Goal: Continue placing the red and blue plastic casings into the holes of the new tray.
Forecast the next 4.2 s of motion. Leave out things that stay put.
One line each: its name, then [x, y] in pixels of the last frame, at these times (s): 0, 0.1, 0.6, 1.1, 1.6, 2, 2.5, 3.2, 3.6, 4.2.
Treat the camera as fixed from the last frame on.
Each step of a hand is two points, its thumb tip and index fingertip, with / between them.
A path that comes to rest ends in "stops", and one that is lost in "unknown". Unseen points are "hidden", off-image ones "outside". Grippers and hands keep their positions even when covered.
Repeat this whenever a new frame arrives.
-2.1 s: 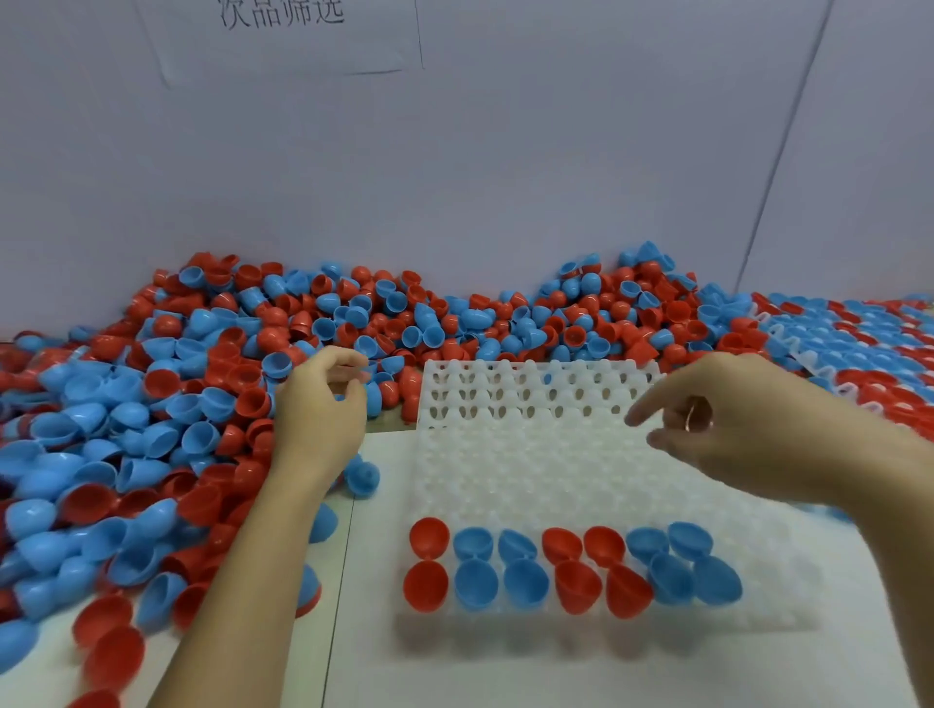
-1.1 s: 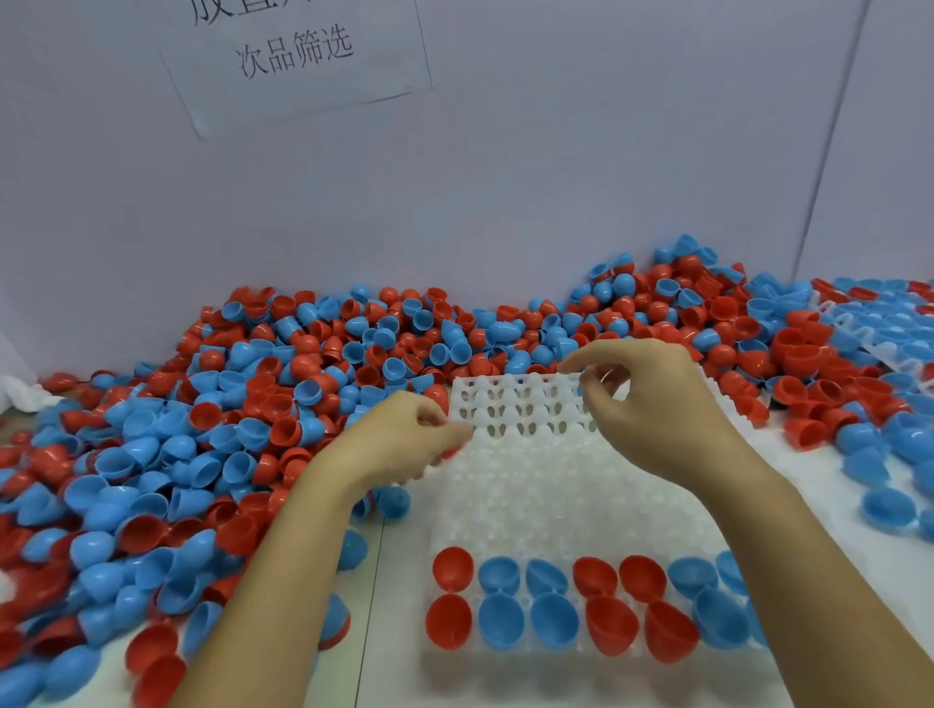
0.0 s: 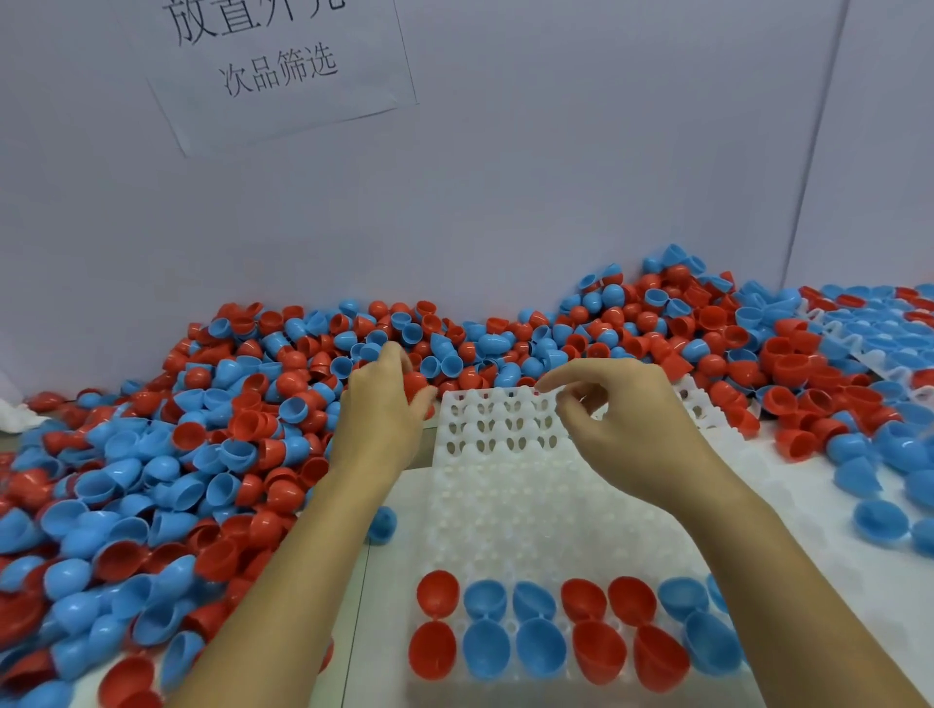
red hinged plastic casing: [417, 391] [448, 393] [503, 413] [486, 382] [475, 396] [499, 425] [519, 445] [800, 590] [809, 625] hidden
left hand: [436, 381]/[415, 368] [483, 396]/[459, 378] [515, 422]/[511, 390] [492, 395]/[465, 359] [482, 389]/[457, 356] [504, 405]/[489, 365] [522, 421]/[513, 385] [475, 404]/[472, 380] [440, 393]/[442, 381] [399, 494]/[402, 471]
right hand: [560, 391]/[532, 380] [537, 382]/[520, 378] [503, 400]/[490, 389] [517, 382]/[508, 347] [507, 397]/[497, 401] [521, 420]/[513, 388] [532, 449]/[503, 431] [799, 586]/[755, 561] [792, 615]/[761, 588] [512, 417]/[489, 418]

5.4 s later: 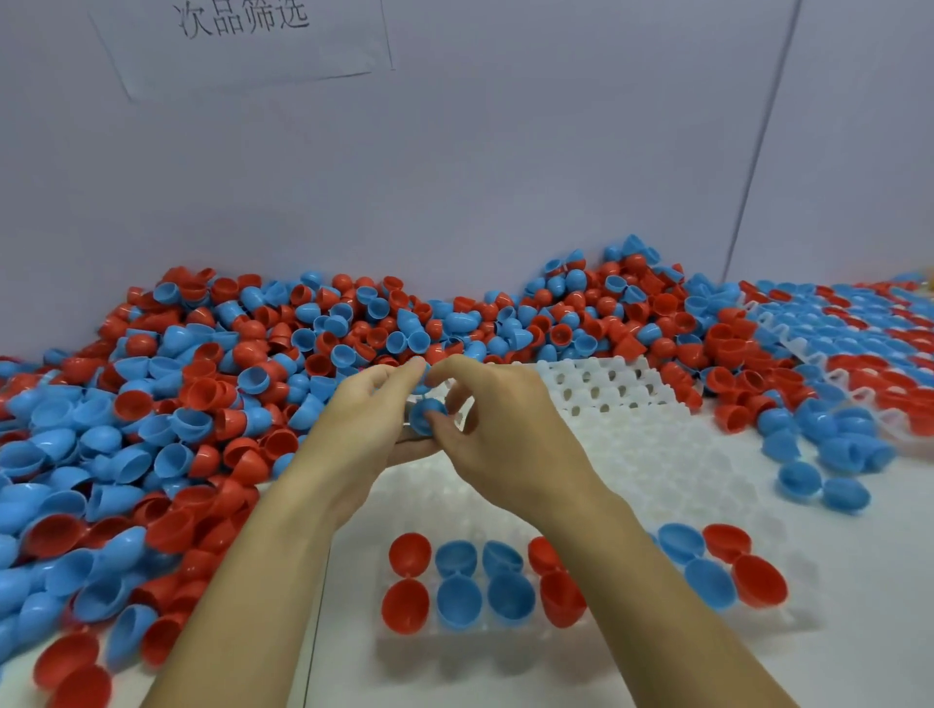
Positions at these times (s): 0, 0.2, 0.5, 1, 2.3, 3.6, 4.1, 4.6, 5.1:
blue hinged plastic casing: [425, 409] [449, 410] [629, 405] [793, 564] [763, 546] [763, 546] [763, 546] hidden hidden
blue hinged plastic casing: hidden hidden hidden hidden [559, 366] [414, 381] [404, 393] [409, 507] [407, 505]
left hand: [418, 357]/[434, 373] [436, 358]/[459, 377] [389, 359]/[409, 382] [367, 369]/[378, 375] [424, 365]/[433, 367] [438, 410]/[416, 388] [419, 413]/[409, 402] [274, 359]/[272, 362] [340, 454]/[316, 438]
right hand: [423, 412]/[416, 377] [447, 404]/[431, 379] [625, 406]/[610, 394] [761, 555]/[748, 539] [543, 361]/[539, 333] [424, 385]/[419, 397] [410, 391]/[407, 394] [424, 496]/[408, 486] [423, 480]/[399, 460]

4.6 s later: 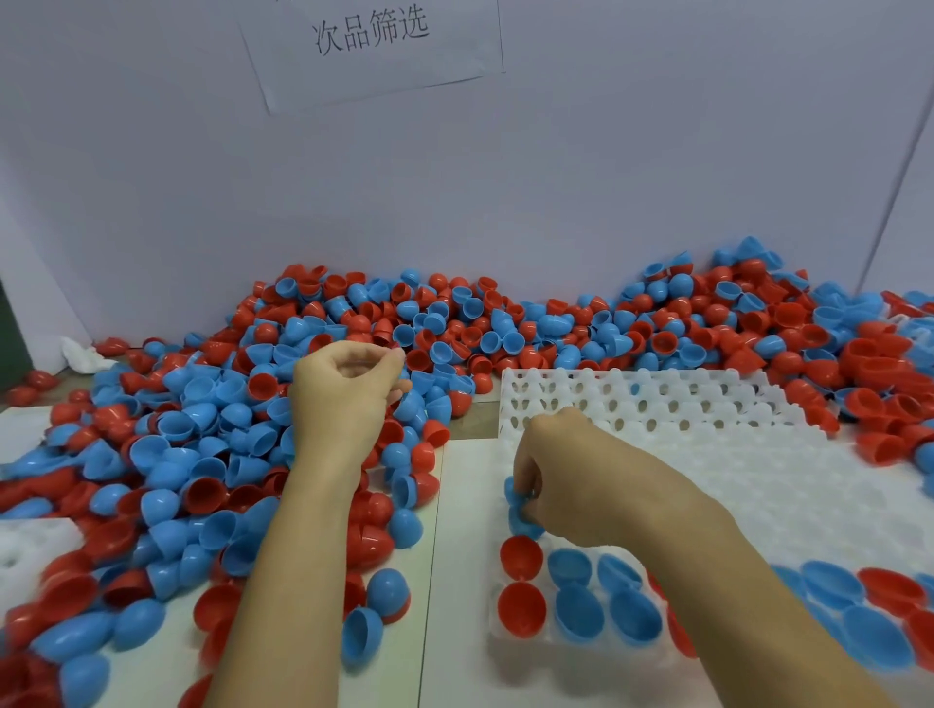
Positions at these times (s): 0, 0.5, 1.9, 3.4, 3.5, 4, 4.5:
blue hinged plastic casing: hidden hidden hidden hidden hidden [435, 444] [509, 355]
left hand: [394, 353]/[391, 355] [443, 449]/[420, 431] [398, 370]/[399, 404] [453, 381]/[453, 388] [458, 433]/[442, 426] [436, 457]/[444, 439] [490, 366]/[491, 338]
right hand: [529, 498]/[512, 486] [531, 483]/[505, 460] [568, 486]/[550, 476] [521, 400]/[509, 370] [525, 398]/[513, 372] [524, 398]/[506, 380] [520, 375]/[531, 357]

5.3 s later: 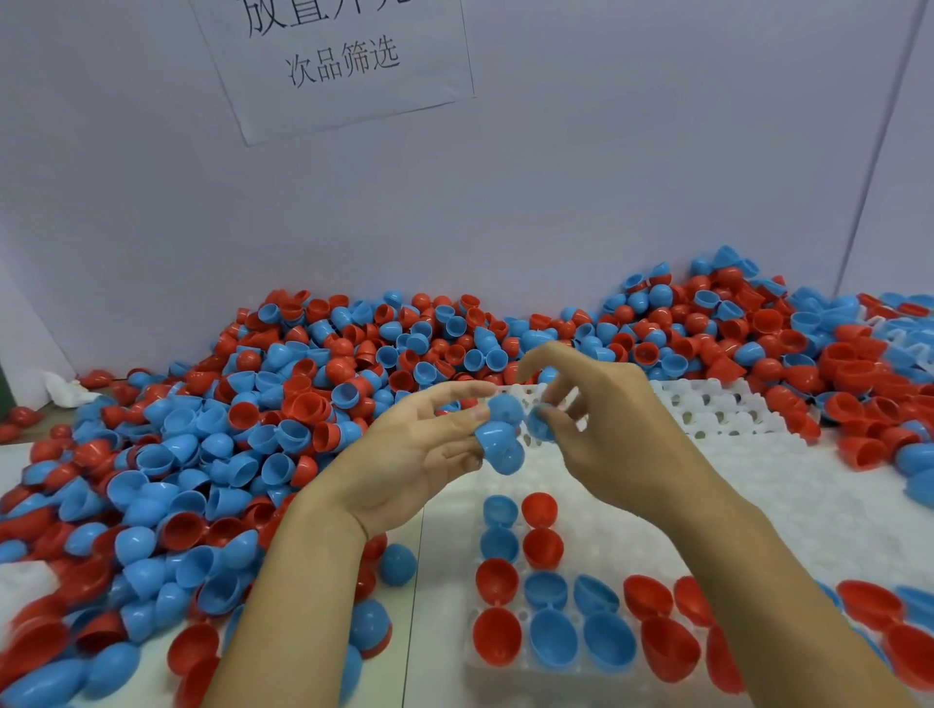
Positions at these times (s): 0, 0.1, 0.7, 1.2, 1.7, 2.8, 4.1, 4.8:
blue hinged plastic casing: [539, 422] [555, 416] [594, 505] [581, 534] stops
blue hinged plastic casing: [501, 445] [485, 430] [460, 415] [439, 399] [472, 386] [537, 394] [630, 533] [630, 533]
left hand: [489, 411]/[499, 390] [472, 398]/[477, 378] [443, 388]/[450, 377] [415, 367]/[434, 367] [441, 361]/[457, 358] [519, 389]/[538, 387] [387, 379]/[401, 366] [472, 370]/[453, 381]
right hand: [535, 408]/[509, 378] [570, 411]/[545, 372] [591, 505]/[573, 491] [571, 535]/[575, 523] [484, 443]/[467, 436] [522, 390]/[533, 368] [610, 449]/[615, 478] [579, 401]/[576, 435]

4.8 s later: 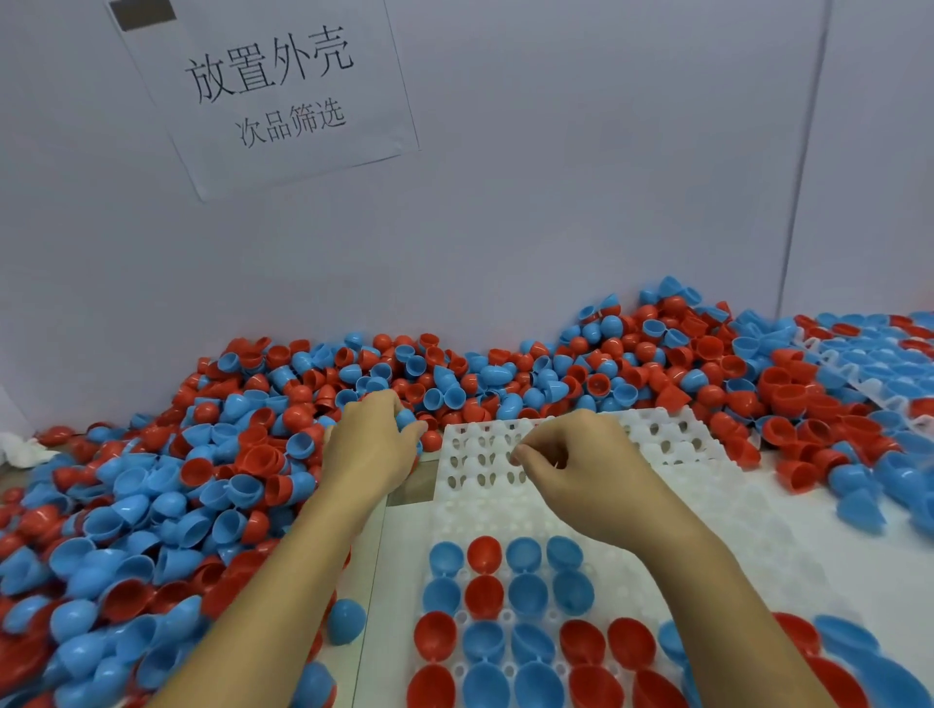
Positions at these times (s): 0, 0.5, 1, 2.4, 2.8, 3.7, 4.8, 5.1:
blue hinged plastic casing: hidden [465, 437] [461, 439] [400, 496] [473, 497] [610, 574] stops
blue hinged plastic casing: hidden [442, 427] [316, 440] [347, 422] [419, 409] [434, 426] [632, 496] [653, 574]
blue hinged plastic casing: hidden [461, 485] [418, 529] hidden hidden hidden [446, 475] [448, 476]
left hand: [422, 414]/[403, 427] [463, 411]/[475, 433] [329, 418]/[341, 430] [356, 424]/[377, 452] [391, 407]/[410, 411] [410, 407]/[431, 434] [444, 441]/[474, 447] [449, 441]/[478, 445]
right hand: [517, 444]/[517, 477] [465, 436]/[459, 415] [477, 421]/[465, 410] [406, 474]/[378, 482] [477, 500]/[461, 485] [566, 483]/[556, 487] [618, 497]/[617, 486] [645, 584]/[646, 566]

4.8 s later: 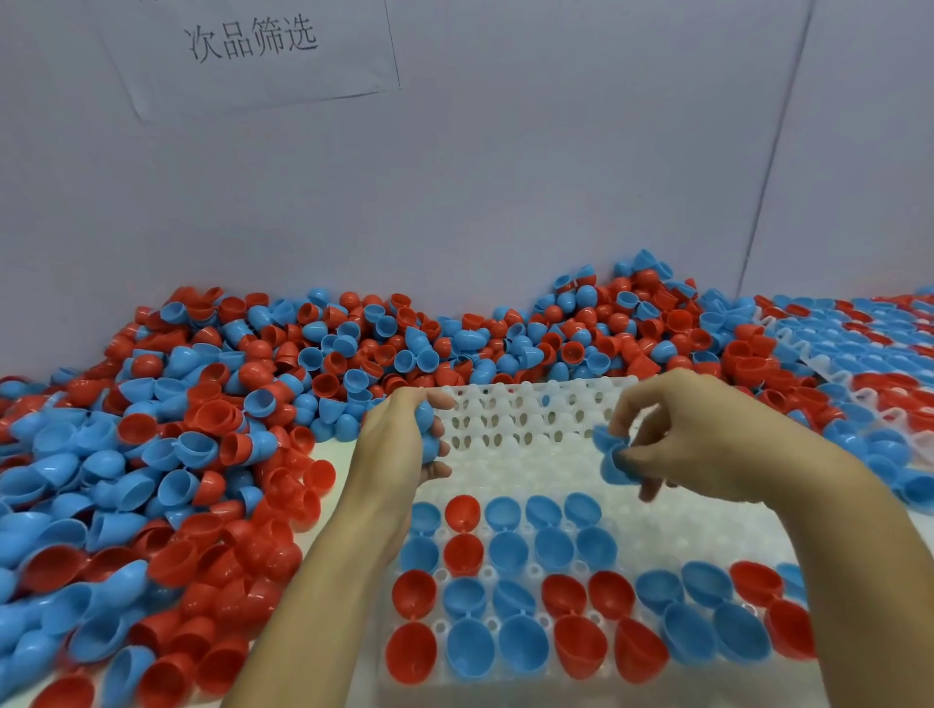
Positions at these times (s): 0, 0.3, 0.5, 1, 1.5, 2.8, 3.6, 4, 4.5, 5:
blue hinged plastic casing: [614, 454] [630, 529] stops
blue hinged plastic casing: [426, 432] [429, 432] [433, 424] [447, 403] [471, 411] [671, 523] [674, 523] [674, 523] [674, 523] hidden
left hand: [423, 398]/[455, 404] [430, 398]/[460, 402] [433, 401]/[462, 388] [494, 399]/[463, 379] [498, 416]/[475, 374] [403, 395]/[411, 386] [463, 373]/[471, 367] [544, 359]/[530, 343] [527, 376]/[536, 347] [514, 361]/[484, 321]
right hand: [599, 455]/[599, 444] [620, 539]/[622, 522] [621, 540]/[615, 521] [474, 407]/[468, 376] [476, 399]/[479, 406] [652, 506]/[647, 497] [630, 413]/[629, 435] [617, 383]/[602, 400] [575, 343]/[570, 333] [542, 375]/[544, 337]

